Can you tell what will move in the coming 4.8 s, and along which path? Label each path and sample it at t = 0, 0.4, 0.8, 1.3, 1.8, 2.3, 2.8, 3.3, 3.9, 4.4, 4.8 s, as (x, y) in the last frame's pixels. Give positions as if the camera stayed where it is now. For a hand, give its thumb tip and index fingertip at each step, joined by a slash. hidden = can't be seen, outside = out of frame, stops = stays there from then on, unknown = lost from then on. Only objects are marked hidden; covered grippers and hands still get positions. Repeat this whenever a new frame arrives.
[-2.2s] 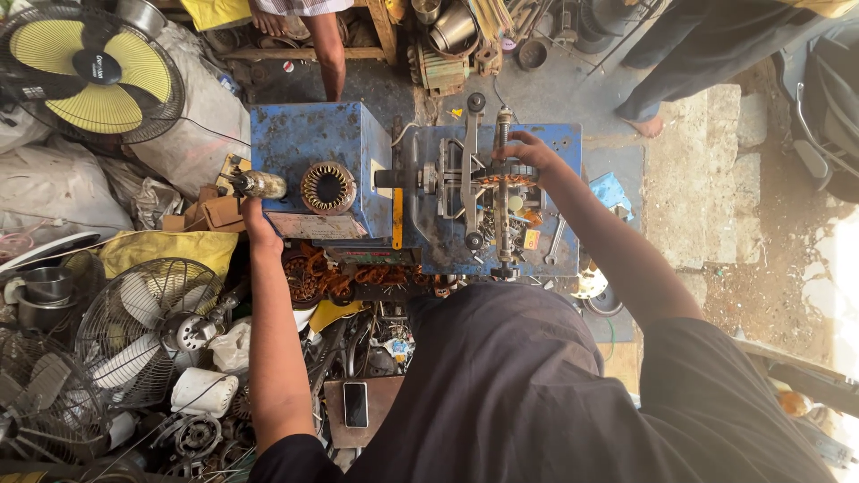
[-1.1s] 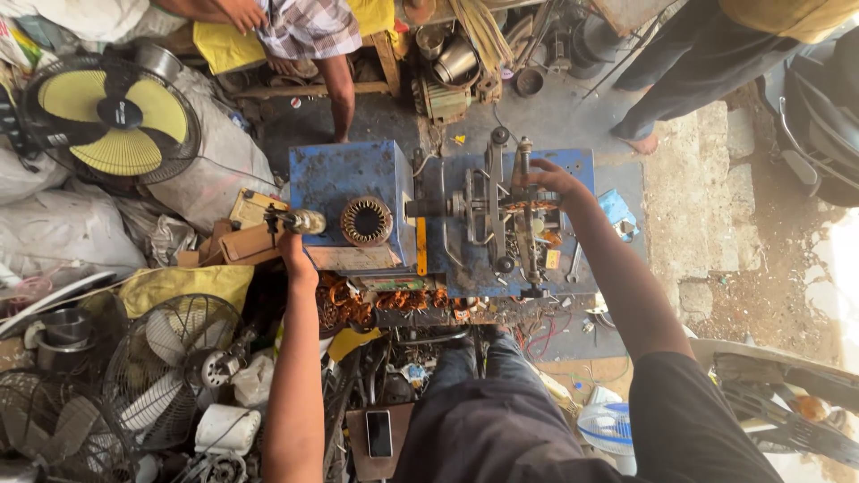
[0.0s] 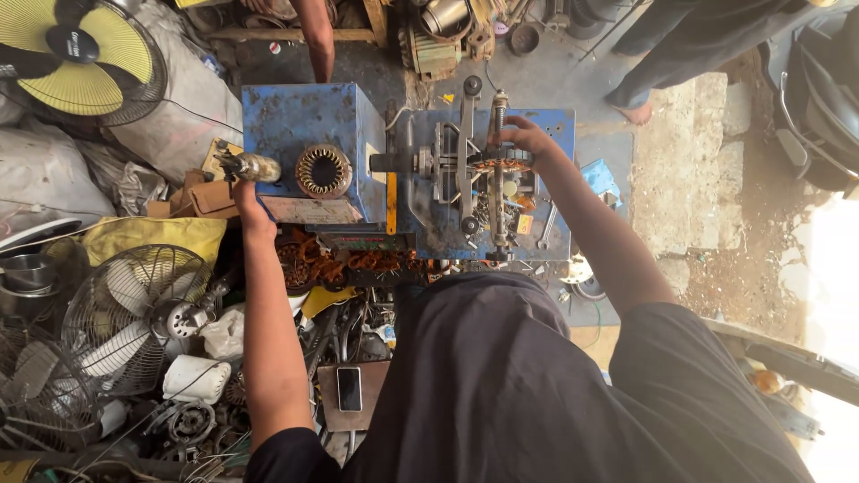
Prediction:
copper-wound ceiling fan stator on shaft: (501, 161) (499, 165) (497, 166) (497, 163) (498, 164) (497, 164) (495, 165) (503, 158) (517, 137) (516, 129) (517, 125)
left hand: (248, 172)/(257, 162) (244, 176)/(249, 164) (243, 175)/(242, 163) (245, 177)/(247, 164) (247, 177)/(252, 167) (246, 176)/(249, 167) (236, 195)/(233, 190) (512, 119)/(511, 107) (501, 91)/(512, 85) (514, 103)/(506, 102) (516, 110)/(509, 105)
right hand: (493, 140)/(497, 120) (492, 144)/(496, 124) (490, 145)/(494, 125) (490, 143)/(495, 124) (490, 145)/(496, 125) (491, 145)/(495, 125) (525, 140)/(538, 133) (490, 184)/(517, 173) (510, 143)/(524, 118) (552, 122)/(545, 122) (524, 140)/(518, 146)

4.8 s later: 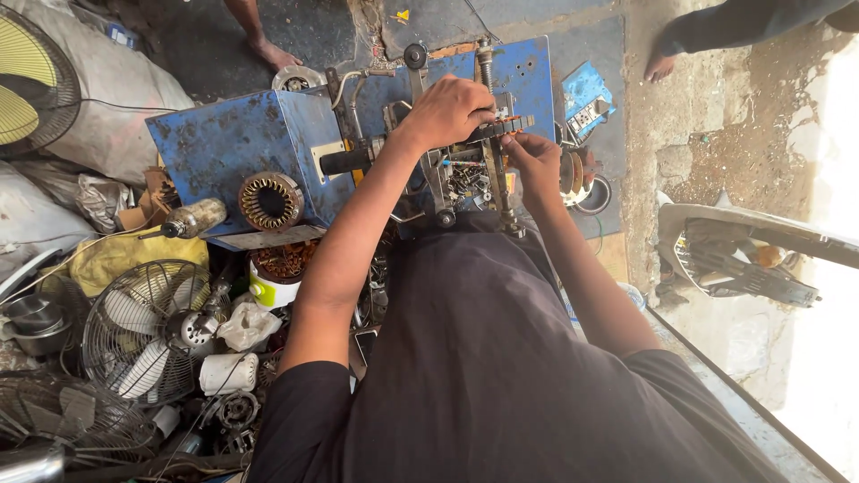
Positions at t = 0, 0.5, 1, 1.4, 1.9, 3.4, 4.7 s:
copper-wound ceiling fan stator on shaft: (498, 129) (498, 132) (496, 142) (501, 133) (487, 147) (491, 133) (487, 136)
left hand: (494, 117)/(484, 111) (491, 106)/(478, 103) (468, 92)/(468, 94) (468, 78)/(462, 89) (469, 76)/(462, 80) (285, 272)/(303, 252) (290, 269)/(281, 267)
right hand: (508, 141)/(503, 146) (501, 146)/(499, 151) (537, 130)/(529, 126) (521, 132)/(528, 121) (519, 123)/(502, 118) (504, 75)/(501, 91) (501, 83)/(490, 105)

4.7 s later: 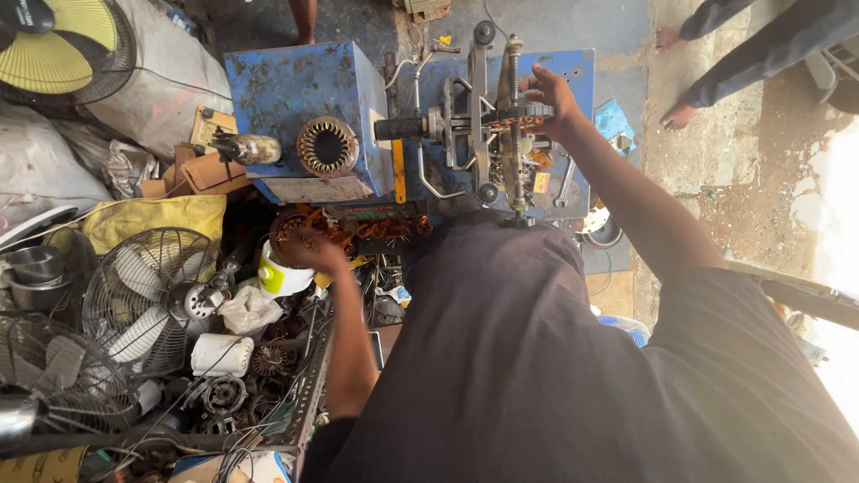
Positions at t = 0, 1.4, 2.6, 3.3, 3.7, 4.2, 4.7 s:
left hand: (303, 224)/(292, 224) (405, 215)/(407, 214) (236, 157)/(239, 143) (239, 151)/(241, 135) stops
right hand: (538, 66)/(524, 89) (531, 76)/(524, 91) (514, 81)/(516, 73) stops

